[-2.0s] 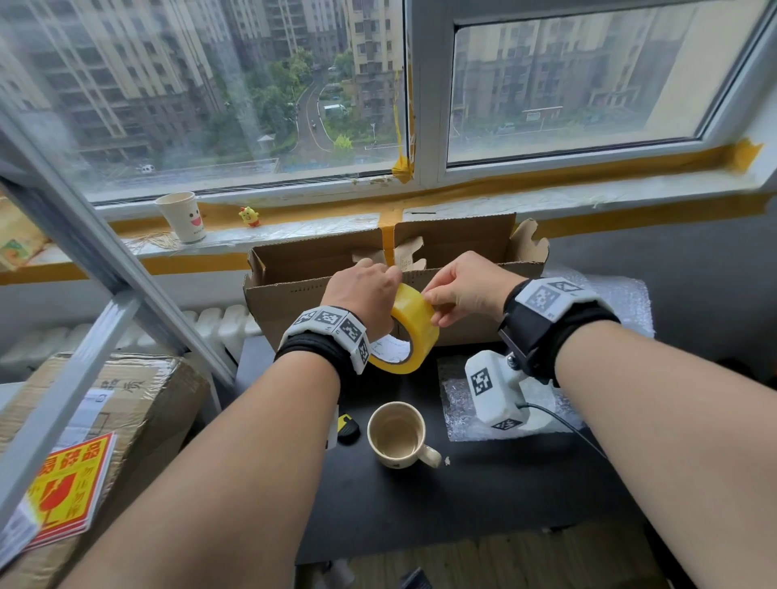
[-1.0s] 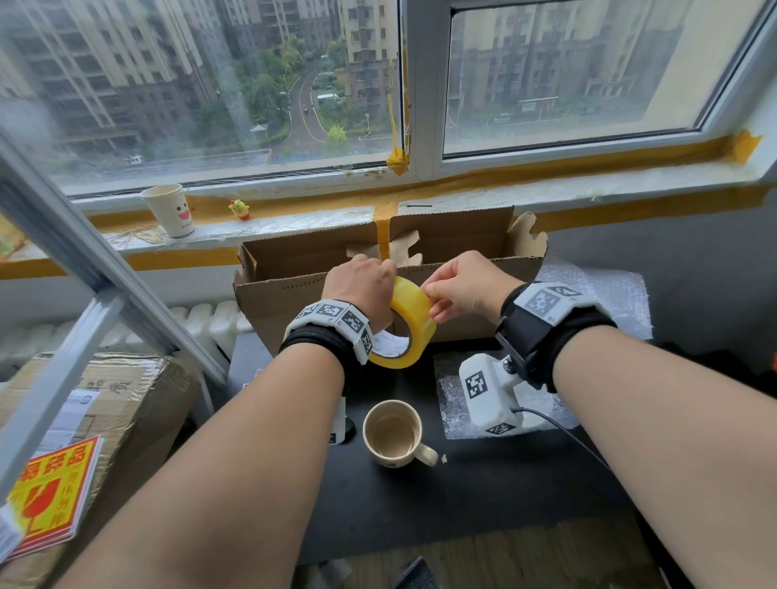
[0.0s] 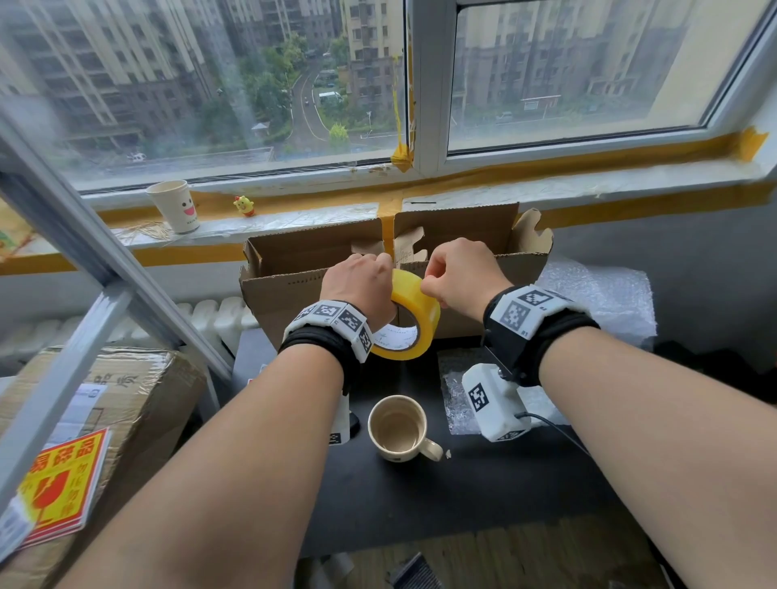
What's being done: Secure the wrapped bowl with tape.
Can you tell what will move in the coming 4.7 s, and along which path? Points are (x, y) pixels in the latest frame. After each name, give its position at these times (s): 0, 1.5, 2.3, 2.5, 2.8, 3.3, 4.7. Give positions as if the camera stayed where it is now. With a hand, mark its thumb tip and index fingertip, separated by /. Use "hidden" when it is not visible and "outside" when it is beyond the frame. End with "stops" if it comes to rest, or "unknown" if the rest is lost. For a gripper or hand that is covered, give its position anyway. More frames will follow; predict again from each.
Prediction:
yellow tape roll: (402, 315) (382, 324) (387, 329) (389, 332) (394, 327) (397, 330) (416, 331)
left hand: (381, 289)/(384, 276) (371, 298)/(375, 276) (374, 300)/(382, 283) (377, 302)/(387, 286) (380, 299)/(385, 282) (374, 309)/(383, 294) (411, 283)/(398, 307)
right hand: (426, 283)/(427, 289) (415, 293)/(412, 309) (422, 297)/(417, 311) (425, 302)/(420, 316) (418, 298)/(425, 301) (423, 296)/(433, 299) (434, 303)/(403, 292)

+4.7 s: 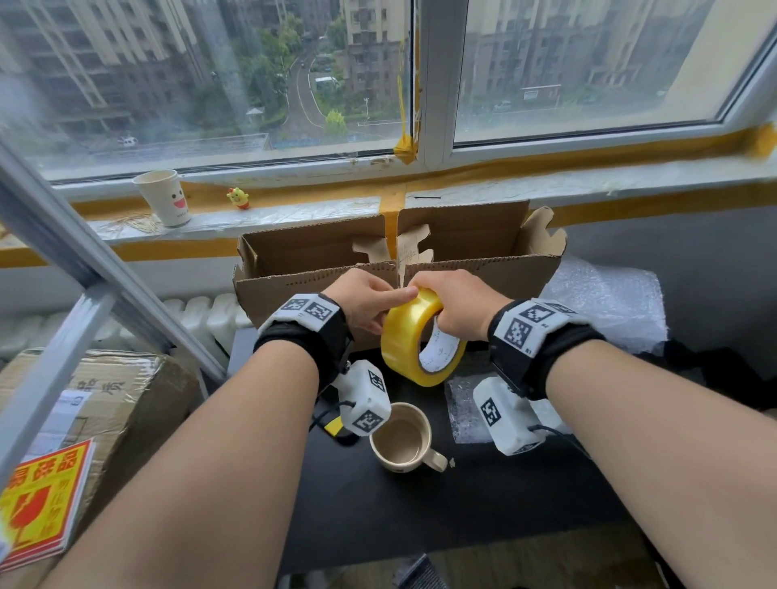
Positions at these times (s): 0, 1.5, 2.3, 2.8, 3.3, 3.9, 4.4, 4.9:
yellow tape roll: (422, 338) (432, 337) (436, 336) (425, 331) (430, 326) (429, 325) (436, 304) (435, 325)
left hand: (417, 288)/(403, 312) (406, 296)/(392, 298) (406, 289)/(407, 306) (410, 292)/(398, 306) (388, 292)/(395, 302) (383, 301)/(381, 303) (399, 267)/(398, 282) (423, 274)/(418, 283)
right hand: (442, 309)/(408, 296) (433, 302)/(413, 293) (442, 305)/(422, 290) (441, 310)/(425, 291) (447, 299)/(433, 292) (441, 298)/(433, 295) (450, 286)/(448, 286) (455, 301)/(416, 276)

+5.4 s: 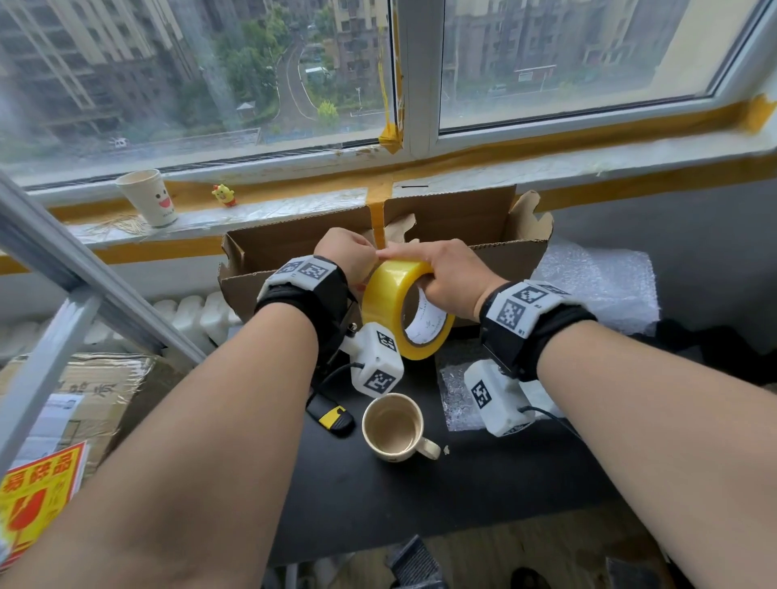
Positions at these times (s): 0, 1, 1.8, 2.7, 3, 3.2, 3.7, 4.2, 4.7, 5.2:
yellow tape roll: (408, 310) (401, 302) (400, 313) (404, 285) (422, 292) (428, 285) (424, 274) (431, 297) (431, 283) (452, 294)
left hand: (369, 255)/(383, 262) (373, 245)/(379, 246) (364, 270)/(383, 266) (360, 258)/(361, 275) (361, 244)/(358, 251) (335, 243)/(333, 252) (389, 314)/(381, 324) (305, 271)/(306, 283) (330, 247)/(343, 245) (352, 263)/(354, 256)
right hand: (430, 279)/(373, 250) (444, 268)/(440, 234) (398, 300)/(385, 270) (424, 306)/(403, 260) (450, 310)/(421, 265) (453, 303)/(446, 278) (452, 289)/(455, 262) (457, 295)/(456, 281) (457, 291)/(446, 259) (464, 292)/(451, 280)

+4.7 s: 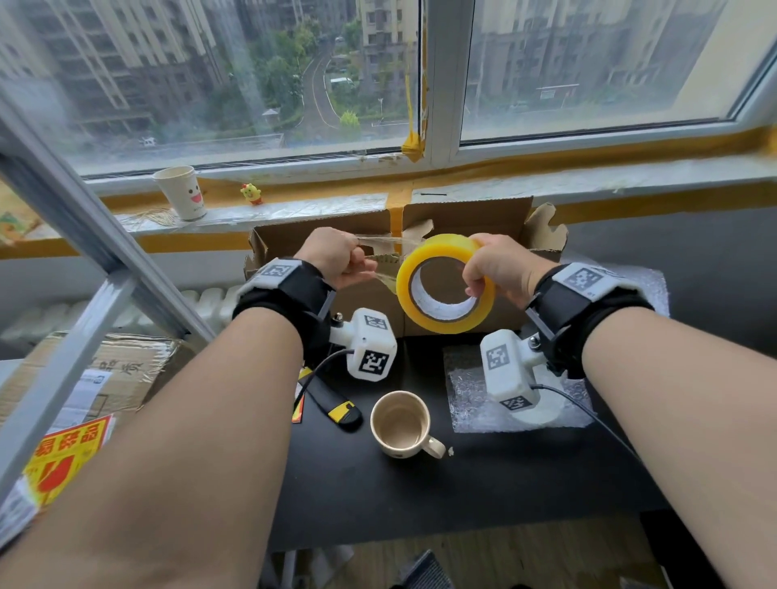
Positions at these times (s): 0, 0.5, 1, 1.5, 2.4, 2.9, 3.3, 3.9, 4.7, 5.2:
yellow tape roll: (446, 284) (465, 296) (457, 297) (443, 300) (383, 338) (269, 385) (246, 382) (264, 383) (338, 384) (331, 378)
black and yellow utility knife: (330, 401) (330, 401) (330, 401) (330, 401) (330, 401) (330, 401) (316, 393) (331, 367) (410, 341) (410, 332)
left hand: (351, 246)/(365, 244) (371, 261)/(374, 255) (391, 295)/(391, 297) (385, 271)/(377, 284) (320, 235)/(306, 244) (272, 310)/(256, 321) (241, 310)/(224, 321) (268, 316)/(253, 324) (329, 314)/(316, 320) (322, 306)/(307, 310)
right hand: (471, 293)/(462, 262) (477, 295)/(465, 283) (469, 301)/(453, 280) (458, 304)/(446, 284) (367, 341)/(380, 309) (336, 368)/(329, 373) (313, 417)/(334, 398) (346, 378)/(346, 383) (422, 343)/(414, 344) (407, 333)/(425, 337)

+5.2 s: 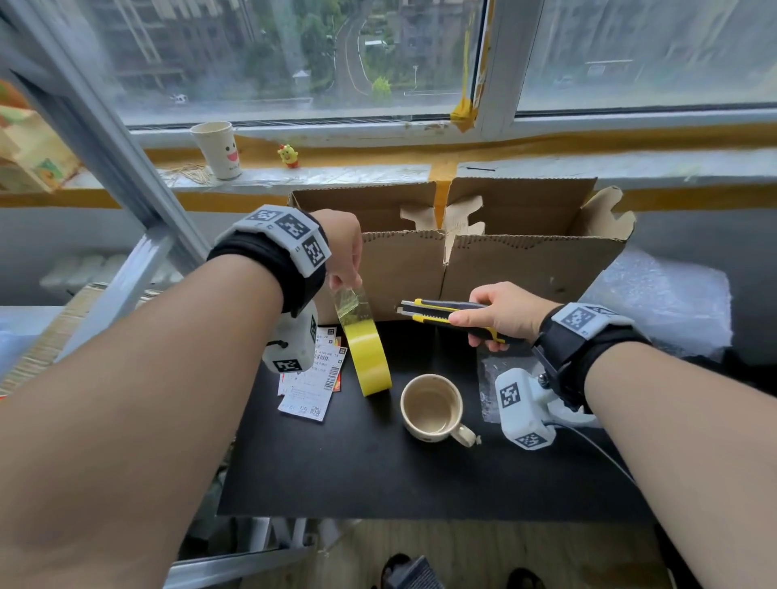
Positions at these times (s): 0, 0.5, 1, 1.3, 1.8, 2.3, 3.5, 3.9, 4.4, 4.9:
yellow tape roll: (367, 356) (365, 355) (364, 349) (361, 349) (378, 350) (369, 372) (367, 369) (364, 365) (368, 369) (378, 359)
black and yellow utility knife: (452, 316) (416, 328) (448, 326) (400, 321) (388, 326) (380, 333) (439, 341) (441, 344) (438, 319) (392, 324)
left hand: (362, 280)/(347, 283) (364, 277)/(350, 281) (361, 274)/(348, 280) (360, 276)/(347, 283) (294, 296)/(281, 301) (308, 285)/(300, 297) (354, 275)/(344, 288) (348, 277)/(340, 291) (353, 278)/(345, 292) (273, 294)/(269, 297)
right hand: (449, 316)/(466, 322) (416, 347)/(395, 316) (461, 354)/(461, 349) (371, 347)/(400, 327) (368, 355)/(388, 338) (363, 362)/(374, 353) (435, 355)/(435, 350) (448, 370)/(445, 352) (436, 348)/(442, 337) (362, 361)/(386, 338)

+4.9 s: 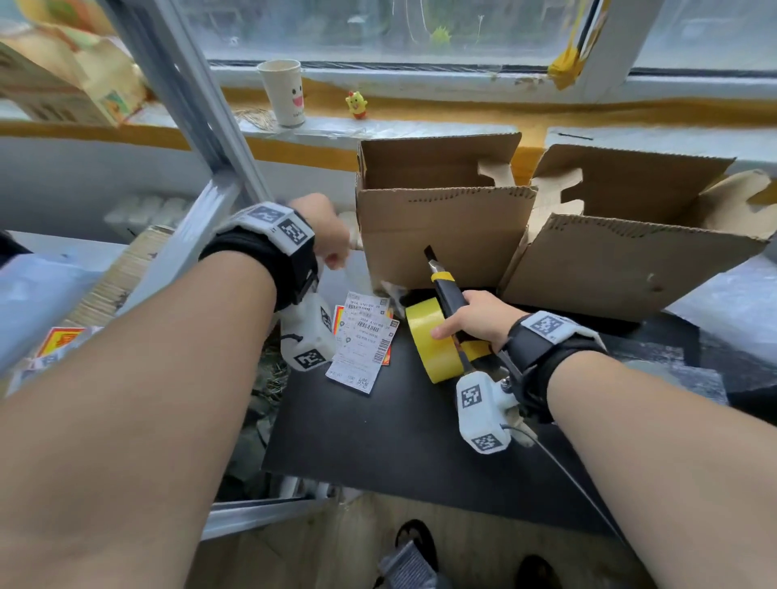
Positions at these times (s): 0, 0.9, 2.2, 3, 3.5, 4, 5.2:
yellow tape roll: (437, 340) (433, 360) stops
black and yellow utility knife: (454, 304) (419, 352) (405, 349) stops
strip of clear tape: hidden (344, 282) (681, 351) (646, 406) (644, 419) (649, 413) (642, 408)
left hand: (337, 259)/(333, 261) (345, 248)/(337, 262) (660, 335)/(635, 345) (619, 400)/(599, 399) (617, 406)/(601, 407) (616, 399)/(607, 409) (622, 390)/(608, 392)
right hand: (423, 341)/(447, 318) (417, 341)/(418, 333) (711, 359)/(731, 351) (674, 417)/(693, 412) (665, 418)/(709, 415) (679, 402)/(709, 386) (641, 348)/(621, 333)

